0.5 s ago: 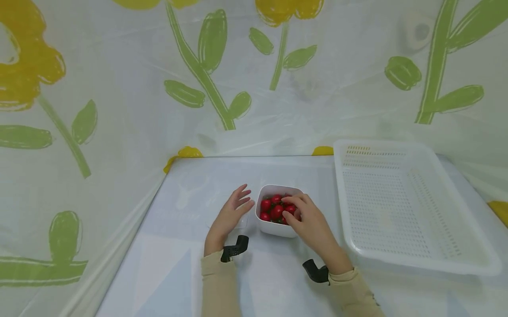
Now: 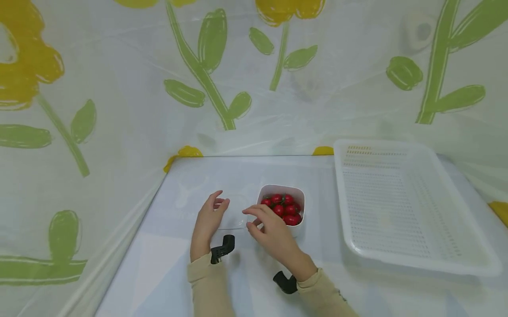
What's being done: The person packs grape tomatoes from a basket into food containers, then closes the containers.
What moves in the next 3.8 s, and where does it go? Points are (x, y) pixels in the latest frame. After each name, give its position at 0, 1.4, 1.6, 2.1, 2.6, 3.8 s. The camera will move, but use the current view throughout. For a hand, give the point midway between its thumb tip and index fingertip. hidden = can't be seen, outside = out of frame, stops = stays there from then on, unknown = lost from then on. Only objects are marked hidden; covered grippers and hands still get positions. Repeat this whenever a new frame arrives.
clear plastic container lid: (233, 212) (223, 198) (234, 184) (268, 196) (281, 203) hidden
left hand: (223, 196) (197, 181) (203, 176) (249, 182) (267, 191) unknown
right hand: (244, 220) (239, 212) (258, 199) (287, 191) (295, 194) unknown

